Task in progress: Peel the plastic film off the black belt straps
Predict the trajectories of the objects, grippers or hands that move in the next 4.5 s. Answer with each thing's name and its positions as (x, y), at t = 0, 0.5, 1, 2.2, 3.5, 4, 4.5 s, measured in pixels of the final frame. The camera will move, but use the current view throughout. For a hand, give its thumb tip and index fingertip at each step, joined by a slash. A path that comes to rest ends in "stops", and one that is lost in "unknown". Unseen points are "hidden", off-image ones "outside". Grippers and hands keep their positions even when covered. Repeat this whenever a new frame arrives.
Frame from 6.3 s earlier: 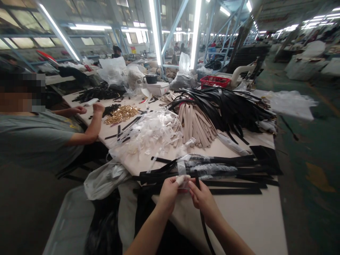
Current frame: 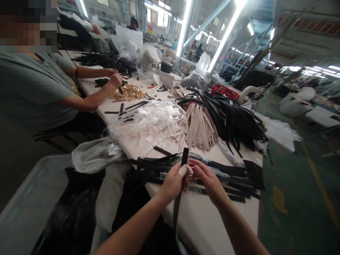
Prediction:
black belt strap: (177, 209) (201, 208) (199, 176) (195, 163) hidden hidden hidden
clear plastic film sleeve: (176, 223) (191, 193) (199, 176) (195, 163) hidden hidden hidden
bundle of film-wrapped black straps: (205, 174) (205, 174) (205, 174) (195, 158) (201, 163) stops
left hand: (189, 165)/(191, 173) (200, 218)/(202, 232) (164, 180)/(169, 169) (171, 162)/(182, 149) unknown
right hand: (193, 168)/(187, 164) (255, 155)/(247, 155) (267, 176)/(269, 174) (225, 166)/(223, 152) unknown

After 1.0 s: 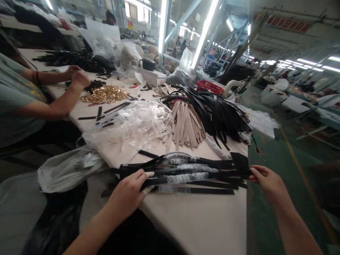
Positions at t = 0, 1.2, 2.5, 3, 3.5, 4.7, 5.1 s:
black belt strap: (186, 178) (182, 164) hidden hidden hidden hidden hidden
clear plastic film sleeve: (186, 178) (182, 164) hidden hidden hidden hidden hidden
bundle of film-wrapped black straps: (183, 169) (181, 162) (190, 163) stops
black belt strap: hidden hidden hidden hidden (193, 175) hidden (177, 223)
clear plastic film sleeve: hidden hidden hidden hidden (129, 132) (161, 164) (164, 164)
left hand: (147, 190)/(153, 176) (156, 167)/(166, 152) unknown
right hand: (251, 168)/(252, 166) (213, 163)/(210, 149) unknown

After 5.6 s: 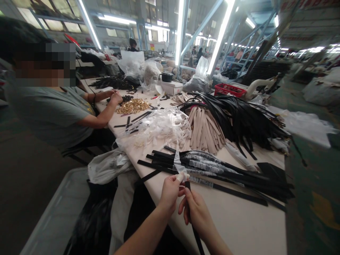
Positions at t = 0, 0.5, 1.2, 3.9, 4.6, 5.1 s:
black belt strap: (194, 227) (194, 226) (189, 213) (185, 206) (189, 207) (179, 205)
clear plastic film sleeve: (180, 165) (179, 165) (181, 170) (173, 176) (180, 184) (174, 185)
left hand: (185, 173)/(188, 177) (184, 173)/(188, 178) (185, 183)/(188, 196) (191, 207)/(196, 216) (177, 180)/(183, 183) (180, 191)/(185, 192)
right hand: (186, 187)/(179, 195) (186, 186)/(180, 195) (188, 199)/(182, 209) (193, 228)/(189, 234) (195, 227)/(191, 243) unknown

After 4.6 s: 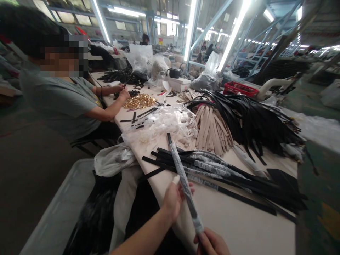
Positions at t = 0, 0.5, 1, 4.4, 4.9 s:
black belt strap: (192, 209) (183, 206) (183, 197) hidden hidden
left hand: (181, 180)/(187, 183) (185, 192)/(190, 193) unknown

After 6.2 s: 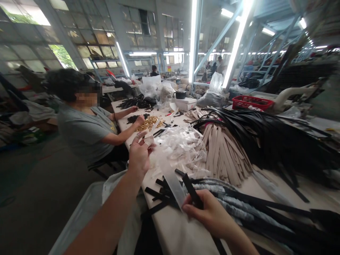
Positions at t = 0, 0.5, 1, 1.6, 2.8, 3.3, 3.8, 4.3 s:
black belt strap: (205, 216) (209, 222) (209, 218) (182, 204) (197, 245) (198, 230) (211, 247) (209, 247)
clear plastic film sleeve: (170, 176) (179, 180) (182, 195) (174, 197) (173, 189) (175, 195) (183, 205) (181, 201)
left hand: (154, 137)/(148, 132) (164, 134)/(162, 131) (168, 135)/(166, 129) (167, 177)/(168, 178) (175, 196)/(177, 199) (186, 217)/(184, 221) (194, 241)/(196, 240) (190, 229)/(191, 231)
right hand: (184, 207)/(185, 209) (197, 237)/(198, 235) (197, 218)/(198, 217) (181, 203)/(179, 206) (177, 205)/(179, 212) (186, 224)/(187, 227) (195, 239)/(194, 248) (202, 248)/(195, 251)

